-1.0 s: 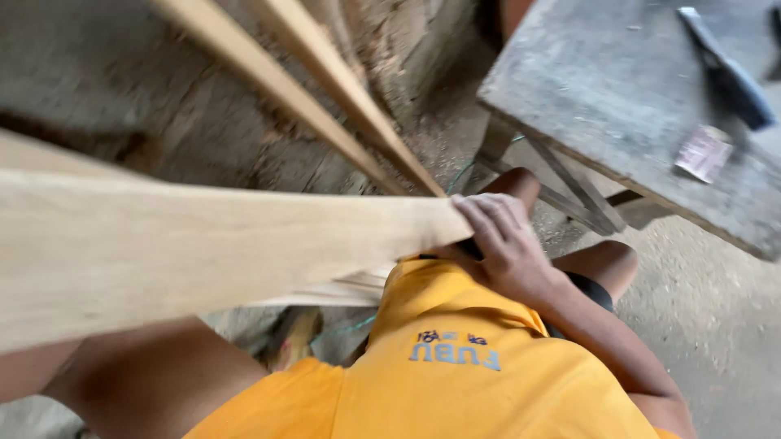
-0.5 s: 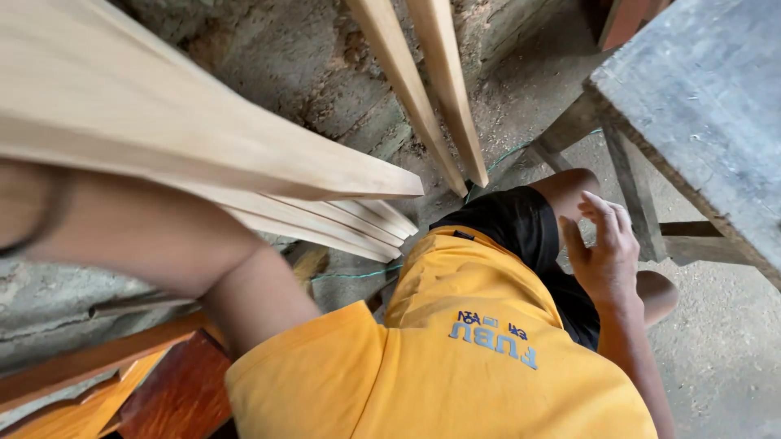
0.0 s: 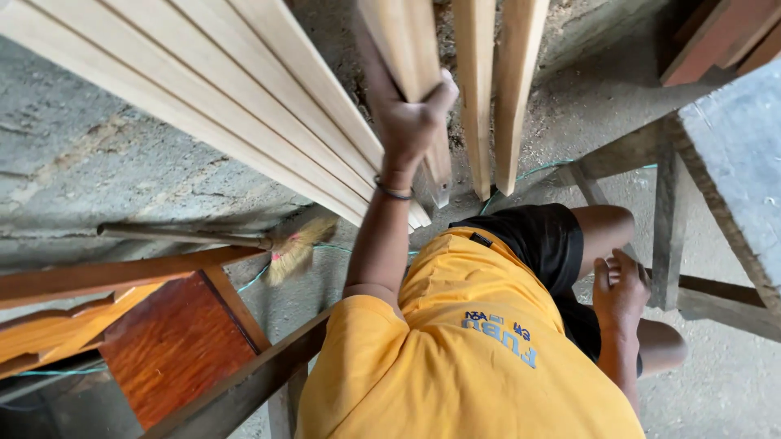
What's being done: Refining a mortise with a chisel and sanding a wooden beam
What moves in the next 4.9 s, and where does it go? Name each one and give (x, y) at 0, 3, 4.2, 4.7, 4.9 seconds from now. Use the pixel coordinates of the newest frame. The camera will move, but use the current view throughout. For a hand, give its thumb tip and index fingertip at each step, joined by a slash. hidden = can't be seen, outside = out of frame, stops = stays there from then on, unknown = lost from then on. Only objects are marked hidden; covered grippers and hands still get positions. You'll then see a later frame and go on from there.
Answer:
pale wooden beam: (411, 67) (354, 94) (345, 49) stops
wooden beam with two mortises: (475, 73) (475, 73) (475, 73) (507, 24) (508, 22)
left hand: (445, 78)/(363, 16) (265, 16)/outside (495, 42)/(441, 1) outside outside
right hand: (602, 261)/(612, 249) (613, 268)/(616, 264) (625, 280)/(627, 275) (637, 280)/(638, 276) (634, 278)/(636, 274)

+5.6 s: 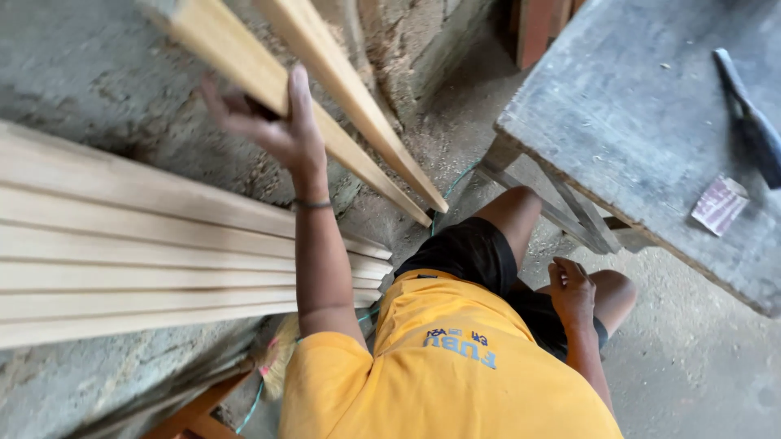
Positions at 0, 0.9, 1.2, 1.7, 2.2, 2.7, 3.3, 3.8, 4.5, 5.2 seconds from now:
wooden beam with two mortises: (311, 119) (567, 81) (742, 185) (741, 316) (693, 354) (746, 341) (731, 253) (725, 224) (737, 244) (727, 198)
small purple and white sandpaper piece: (720, 205) (720, 205) (720, 205) (720, 205) (720, 205) (720, 205) (720, 205) (720, 205) outside (724, 250)
left hand: (294, 74)/(205, 85) (609, 134)/(579, 80) outside (578, 282)/(609, 196) (516, 273)/(546, 248) (591, 233)/(632, 210) (589, 171)/(621, 121) (608, 169)/(624, 109) (609, 170)/(621, 111) (625, 151)/(650, 92)
right hand: (555, 265)/(554, 259) (483, 243)/(511, 203) (519, 222)/(535, 211) (657, 278)/(652, 273) (758, 391)/(718, 370) outside (771, 301)/(713, 289) (766, 219)/(765, 223) outside (736, 261)/(769, 244)

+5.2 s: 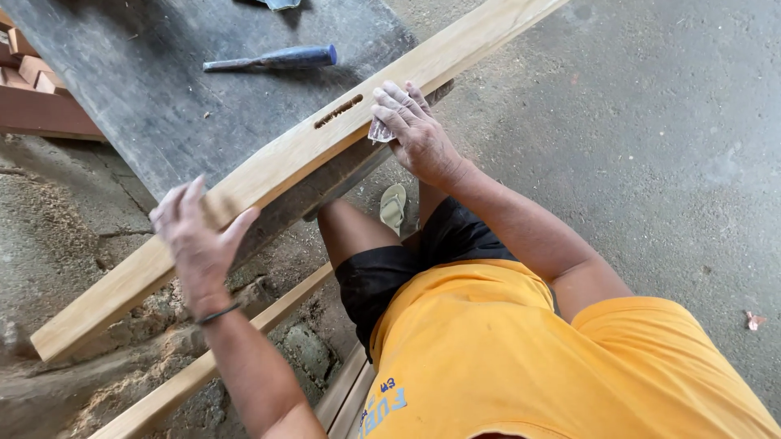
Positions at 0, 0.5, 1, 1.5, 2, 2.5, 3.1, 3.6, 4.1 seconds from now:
wooden beam with two mortises: (320, 137) (338, 126) (313, 126) (312, 127) (307, 122) (309, 119) (306, 123) stops
small purple and white sandpaper piece: (383, 124) (411, 84) (416, 80) (448, 55) (393, 86) (405, 65) outside (448, 18) (379, 73)
left hand: (258, 208)/(206, 177) (380, 135)/(348, 91) (352, 139)/(318, 97) (345, 133)/(312, 94) (345, 127)/(304, 96) (343, 135)/(299, 98) (344, 136)/(301, 101) (340, 136)/(297, 101) (336, 131)/(295, 102)
right hand: (389, 127)/(372, 108) (416, 92)/(404, 71) (426, 87)/(411, 63) (463, 52)/(438, 54) (420, 84)/(394, 70) (417, 78)/(401, 47) outside (453, 18)/(449, 12) (397, 81)/(382, 58)

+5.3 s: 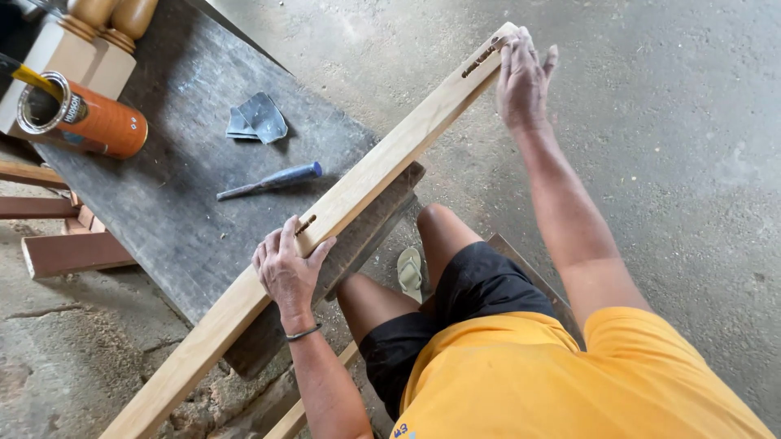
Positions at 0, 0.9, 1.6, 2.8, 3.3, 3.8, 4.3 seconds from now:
small purple and white sandpaper piece: (509, 44) (509, 42) (380, 181) (346, 201) (449, 86) (500, 30) (492, 24)
right hand: (511, 52)/(497, 46) (508, 60)/(495, 45) (384, 197)/(370, 186) (363, 209)/(340, 199) (461, 78)/(453, 87) (500, 36)/(503, 28) (493, 26)/(495, 36)

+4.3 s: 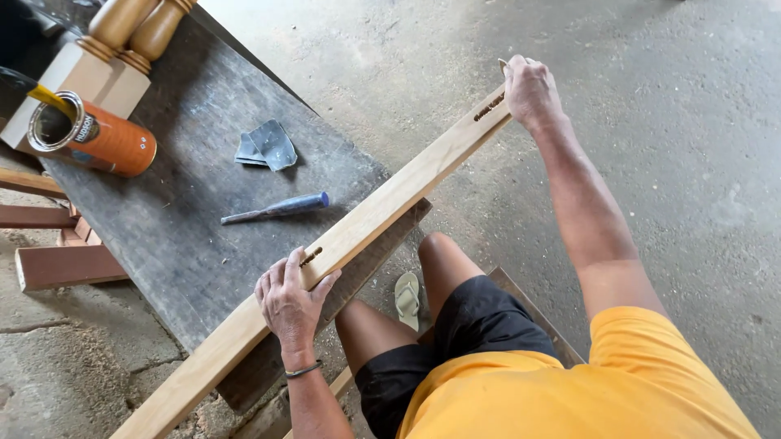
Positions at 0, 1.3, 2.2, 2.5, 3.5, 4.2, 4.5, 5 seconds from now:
small purple and white sandpaper piece: (506, 67) (519, 62) (533, 81) (539, 85) (524, 83) (518, 82) (512, 77) (502, 96)
right hand: (507, 69)/(508, 78) (523, 67)/(521, 79) (532, 94)/(528, 76) (540, 95)/(536, 79) (522, 97)/(528, 77) (516, 103)/(516, 82) (508, 90)/(511, 73) (500, 103)/(503, 83)

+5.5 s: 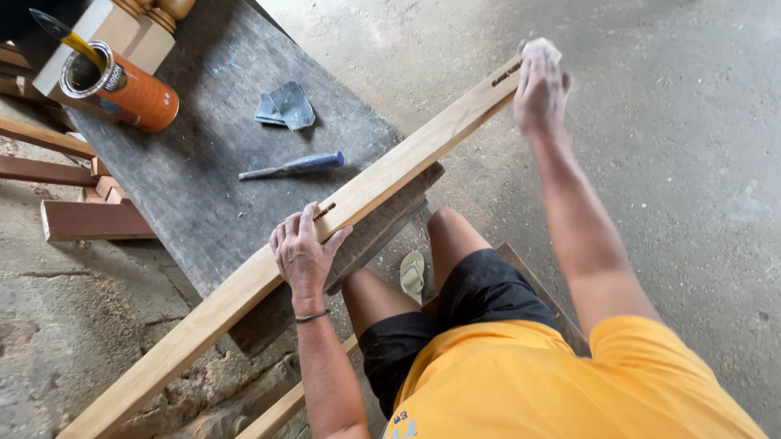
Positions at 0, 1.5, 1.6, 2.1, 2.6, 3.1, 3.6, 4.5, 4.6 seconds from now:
small purple and white sandpaper piece: (532, 51) (515, 82) (534, 62) (541, 62) (460, 129) (383, 180) (359, 187) (422, 159) (372, 203)
right hand: (526, 66)/(524, 52) (513, 102)/(512, 83) (519, 88)/(520, 76) (519, 87)/(519, 78) (472, 143)/(448, 122) (402, 191)/(377, 175) (373, 196)/(362, 190) (423, 174)/(411, 153) (385, 214)/(366, 191)

